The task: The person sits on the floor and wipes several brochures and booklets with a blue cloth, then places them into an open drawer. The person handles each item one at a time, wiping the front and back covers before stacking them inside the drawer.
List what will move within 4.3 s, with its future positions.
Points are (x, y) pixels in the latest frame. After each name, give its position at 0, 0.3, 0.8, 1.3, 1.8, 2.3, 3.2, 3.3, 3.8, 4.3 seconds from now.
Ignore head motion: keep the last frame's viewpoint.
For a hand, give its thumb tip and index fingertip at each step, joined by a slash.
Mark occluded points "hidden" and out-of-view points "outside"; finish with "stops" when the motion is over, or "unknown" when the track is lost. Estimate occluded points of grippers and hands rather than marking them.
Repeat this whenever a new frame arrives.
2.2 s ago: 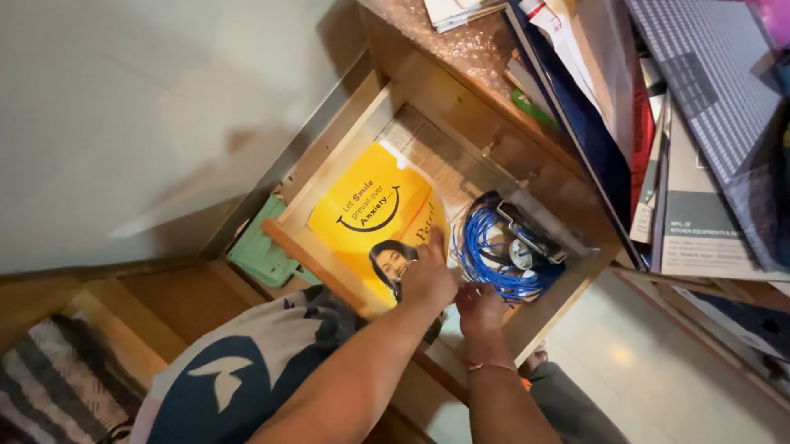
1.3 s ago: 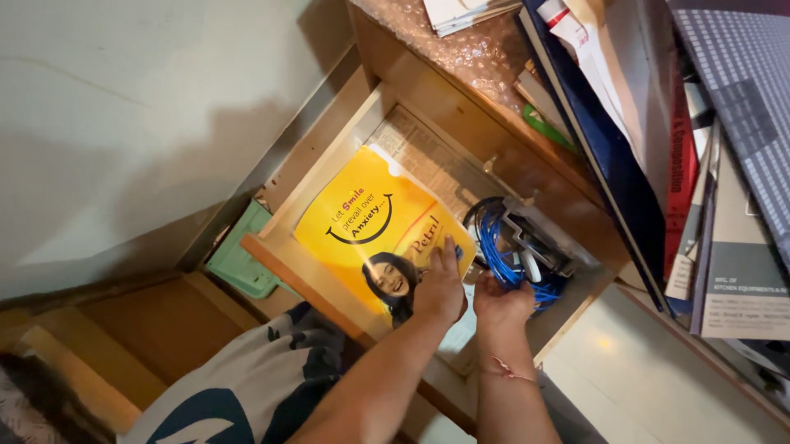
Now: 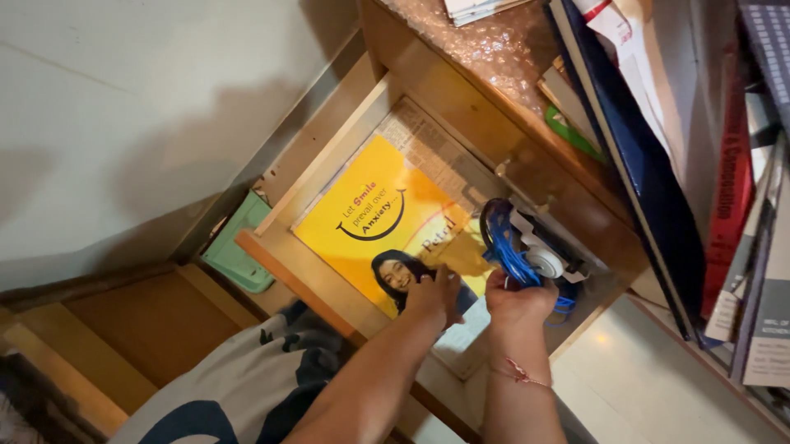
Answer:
yellow Petril brochure: (401, 237) (397, 239) (389, 241) (388, 239) (385, 236) (389, 237) (400, 235) stops
coil of blue wire: (525, 259) (514, 262) (495, 266) (493, 262) (493, 262) (493, 262) (510, 265) (510, 265) (510, 261) (529, 260)
plastic-wrapped metal fitting: (557, 242) (557, 242) (557, 242) (557, 242) (557, 242) (557, 242) (542, 245) (540, 244) (540, 242) (547, 297)
left hand: (458, 322)/(455, 274) (407, 284)/(413, 251) (388, 281)/(395, 243) (385, 285)/(386, 246) (412, 227)/(431, 197) (405, 234)/(425, 203) (490, 252)/(481, 233) (485, 255)/(475, 240) (493, 249)/(468, 228) (531, 292)/(521, 260)
right hand: (547, 273)/(536, 256) (537, 277)/(526, 262) (462, 287)/(473, 292) (431, 301)/(455, 282) (456, 306)/(468, 288) (446, 307)/(459, 287) (529, 252)/(567, 231) (532, 249)/(562, 223) (523, 265)/(555, 215) (498, 310)/(568, 304)

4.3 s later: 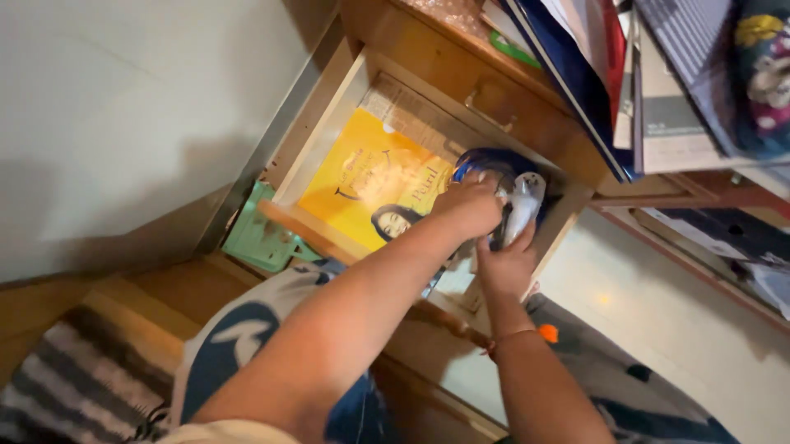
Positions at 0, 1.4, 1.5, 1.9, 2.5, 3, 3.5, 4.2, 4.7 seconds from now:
coil of blue wire: (496, 183) (500, 196) (500, 196) (500, 196) (497, 190) (501, 190) (488, 205) stops
plastic-wrapped metal fitting: (518, 216) (491, 272) (491, 270) (491, 268) (471, 279) stops
purple Eurobond brochure: (710, 68) (710, 68) (710, 68) (710, 68) (710, 68) (710, 68) (710, 68) (710, 68) outside
blue printed cloth: (763, 74) (763, 74) (763, 74) (763, 74) (763, 74) (763, 74) (763, 74) (763, 74) outside
left hand: (499, 201)/(489, 182) (465, 256)/(457, 278) (466, 259)/(461, 267) (477, 261)/(472, 263) (401, 223)/(407, 195) (401, 224)/(402, 198) (442, 150)/(437, 163) (600, 156)/(606, 133) (648, 42)/(648, 42)
right hand: (479, 233)/(537, 219) (457, 295)/(462, 298) (462, 294)/(469, 299) (466, 283)/(475, 286) (438, 209)/(442, 177) (448, 211)/(453, 190) (479, 122)/(450, 105) (773, 170)/outside (731, 129)/outside

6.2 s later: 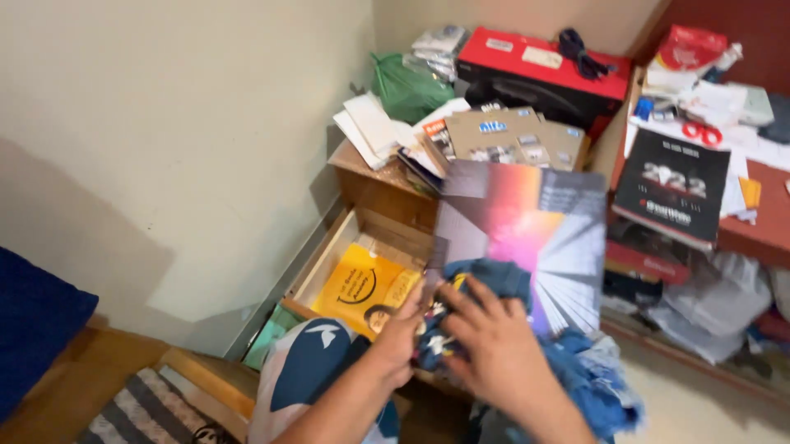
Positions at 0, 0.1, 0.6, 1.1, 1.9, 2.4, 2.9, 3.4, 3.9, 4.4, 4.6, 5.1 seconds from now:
purple Eurobond brochure: (518, 257) (523, 292) (542, 299) (531, 315) (519, 341) (518, 328) (513, 328) (515, 337) (512, 334) (508, 337) (510, 327) (511, 346)
blue printed cloth: (512, 323) (507, 315) (476, 312) (586, 246) (583, 247) (505, 295) (500, 302) (526, 318) (629, 209) (516, 309) (500, 312) (540, 340)
left hand: (431, 307)/(431, 276) (437, 320)/(439, 288) (442, 342)/(448, 306) (451, 340)/(461, 300) (452, 336)/(460, 304) (454, 336)/(464, 319) (454, 337)/(465, 316) (454, 339)/(462, 305) (449, 336)/(457, 303) (448, 347)/(458, 308) (445, 352)/(459, 309) (449, 361)/(460, 307)
right hand: (449, 362)/(447, 326) (463, 344)/(468, 311) (438, 330)/(437, 295) (589, 232)/(612, 210) (685, 271)/(664, 241) (563, 302)/(581, 271) (542, 320)/(541, 299) (573, 243)/(546, 259) (712, 182)/(669, 169) (537, 304)/(559, 271) (446, 331)/(466, 282) (573, 334)/(564, 294)

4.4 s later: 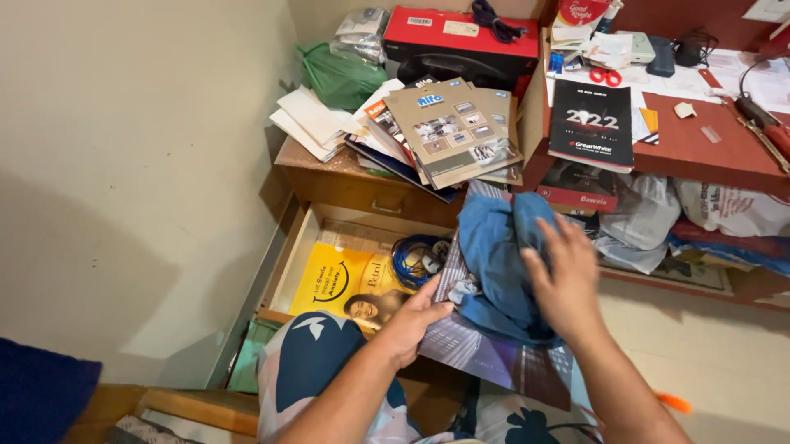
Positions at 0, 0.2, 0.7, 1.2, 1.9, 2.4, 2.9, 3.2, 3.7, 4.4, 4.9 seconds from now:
purple Eurobond brochure: (504, 292) (504, 284) (508, 300) (511, 296) (514, 293) (515, 290) (507, 293) (506, 291) (523, 285) (516, 287) (500, 308)
blue printed cloth: (509, 266) (495, 269) (535, 288) (481, 281) (491, 282) (495, 282) (616, 238) (495, 302) (515, 223) (604, 243) (563, 240)
left hand: (452, 308)/(454, 274) (448, 315)/(455, 275) (454, 320)/(456, 272) (458, 315)/(466, 294) (461, 319)/(468, 292) (462, 317)/(470, 294) (456, 320)/(457, 270) (457, 319)/(457, 271) (462, 328)/(467, 275) (458, 330)/(464, 270) (427, 277)/(444, 272)
right hand: (529, 257)/(545, 225) (449, 292)/(463, 246) (566, 277)/(555, 242) (497, 288)/(494, 252) (521, 252)/(526, 240) (480, 270)/(512, 228) (589, 261)/(582, 224) (461, 329)/(452, 279) (473, 232)/(482, 196) (599, 219)/(625, 205) (546, 227)/(543, 203)

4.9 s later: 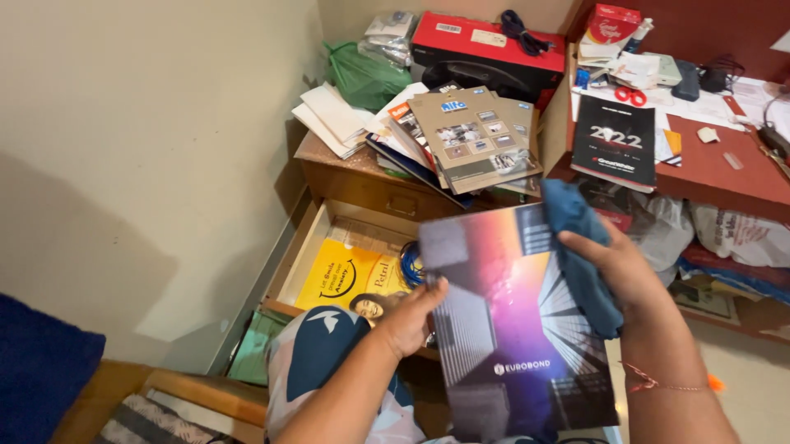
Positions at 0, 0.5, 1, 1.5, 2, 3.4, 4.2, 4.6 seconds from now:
purple Eurobond brochure: (516, 317) (495, 309) (500, 312) (494, 318) (503, 329) (525, 349) (532, 343) (518, 316)
blue printed cloth: (583, 253) (482, 237) (486, 355) (564, 316) (547, 275) (579, 368) (580, 327) (523, 279)
left hand: (444, 282)/(460, 278) (413, 255)/(439, 260) (423, 257)/(442, 265) (431, 263)/(444, 262) (440, 269)/(451, 270) (577, 326)/(568, 330) (493, 320)/(485, 307) (476, 312)/(473, 281)
right hand: (567, 240)/(563, 216) (432, 249)/(437, 214) (456, 409)/(433, 362) (509, 313)/(523, 281) (521, 270)/(554, 230) (591, 356)/(593, 327) (575, 331)/(593, 295) (499, 305)/(499, 267)

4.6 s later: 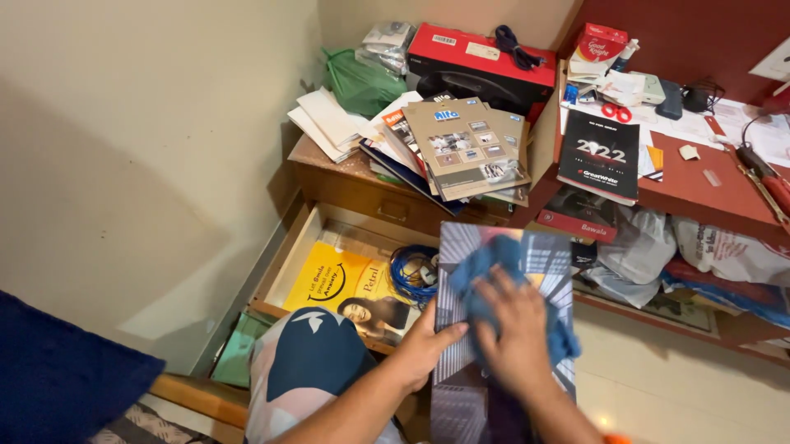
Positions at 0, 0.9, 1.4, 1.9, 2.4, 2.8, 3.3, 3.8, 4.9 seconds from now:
purple Eurobond brochure: (505, 333) (505, 322) (494, 327) (491, 325) (494, 324) (484, 317) (483, 322) (481, 321) (452, 296)
blue printed cloth: (510, 296) (552, 257) (527, 263) (534, 251) (502, 262) (459, 354) (546, 322) (507, 264) (417, 310)
left hand: (464, 327)/(461, 297) (465, 329)/(464, 294) (448, 315)/(454, 293) (444, 314)/(459, 301) (435, 292)/(458, 292) (423, 283)/(451, 291) (436, 294)/(452, 289) (431, 293)/(451, 288) (415, 293)/(447, 289)
right hand: (486, 321)/(486, 283) (541, 213)/(549, 204) (491, 255)/(506, 228) (518, 225)/(535, 193) (470, 257)/(483, 222) (427, 394)/(428, 351) (521, 322)/(544, 294) (471, 265)/(487, 234) (409, 362)/(410, 311)

